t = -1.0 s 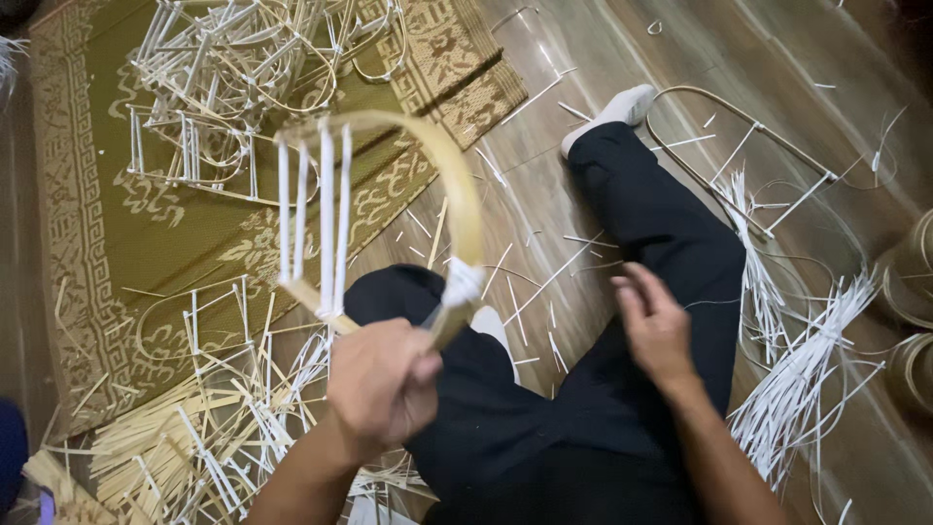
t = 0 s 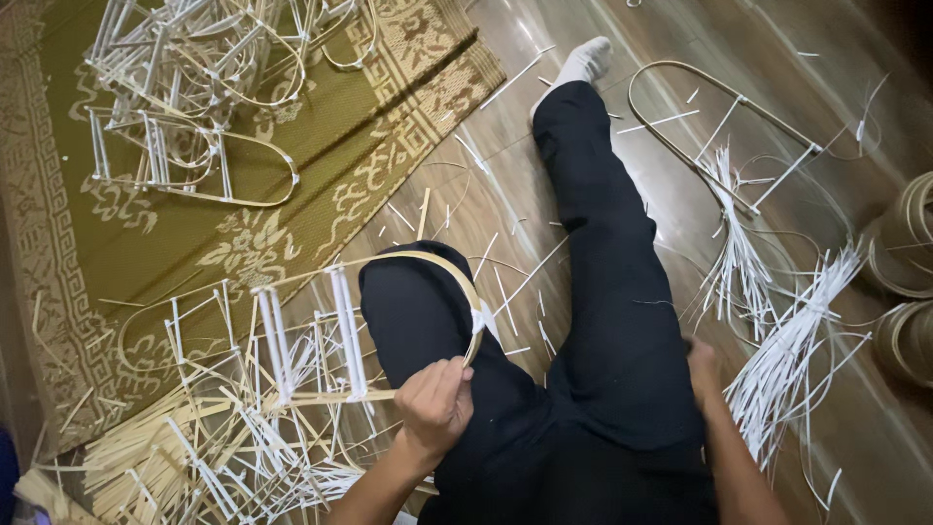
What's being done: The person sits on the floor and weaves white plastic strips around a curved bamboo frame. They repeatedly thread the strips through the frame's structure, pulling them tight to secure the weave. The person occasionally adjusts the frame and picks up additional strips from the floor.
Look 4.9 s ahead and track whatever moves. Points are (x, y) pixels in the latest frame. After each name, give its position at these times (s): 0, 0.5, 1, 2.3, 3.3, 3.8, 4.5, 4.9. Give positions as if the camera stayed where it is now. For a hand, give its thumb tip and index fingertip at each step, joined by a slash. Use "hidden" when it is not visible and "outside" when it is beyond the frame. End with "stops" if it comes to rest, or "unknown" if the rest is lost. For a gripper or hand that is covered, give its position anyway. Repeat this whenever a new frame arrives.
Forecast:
curved bamboo frame with white rungs: (364, 327) (346, 346) (328, 351) (149, 375) (172, 402) (260, 388) (310, 369) (307, 364)
black scissors: hidden hidden hidden (426, 453) (447, 483) (697, 402) hidden hidden
left hand: (468, 361)/(462, 361) (460, 364)/(453, 361) (462, 360)/(456, 359) (337, 411)/(329, 400) (351, 440)/(343, 433) (246, 453)/(246, 462) (301, 434)/(313, 445) (301, 422)/(313, 422)
right hand: (665, 341)/(675, 325) (648, 361)/(660, 364) (645, 367)/(657, 373) (431, 492)/(415, 494) (448, 506)/outside (693, 387)/(690, 403) (663, 409)/(672, 403) (671, 371)/(691, 367)

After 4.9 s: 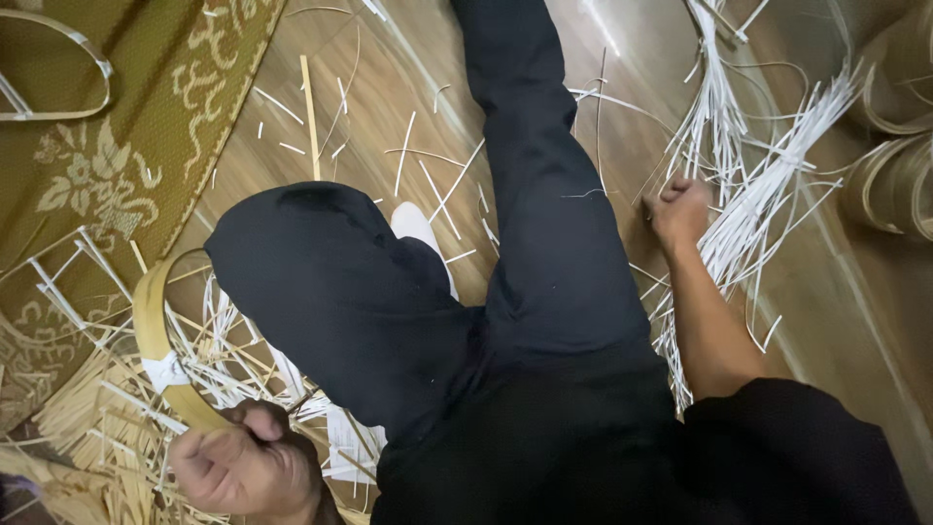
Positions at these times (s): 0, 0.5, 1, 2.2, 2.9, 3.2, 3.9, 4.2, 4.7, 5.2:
curved bamboo frame with white rungs: (181, 357) (185, 348) (191, 346) (204, 359) (233, 368) (235, 345) (244, 339) (237, 355) (236, 358) (246, 357)
white plastic strip: hidden (678, 173) (661, 174) (445, 329) (271, 410) (263, 413) (261, 409) (250, 410) (258, 422) (265, 423)
left hand: (202, 429)/(218, 421) (223, 406)/(208, 398) (219, 403)/(231, 402) (252, 408)/(270, 405) (252, 404)/(270, 410) (255, 396)/(273, 397) (280, 401)/(293, 393) (256, 418)/(275, 411) (255, 419)/(279, 405) (270, 409)/(289, 404)
right hand: (650, 200)/(673, 191) (669, 210)/(675, 207) (660, 209)/(658, 198) (337, 495)/(349, 479) (280, 408)/(301, 403) (271, 411)/(288, 404) (268, 406)/(283, 398) (265, 405)/(274, 398) (270, 418)/(289, 410) (276, 417)/(298, 405)

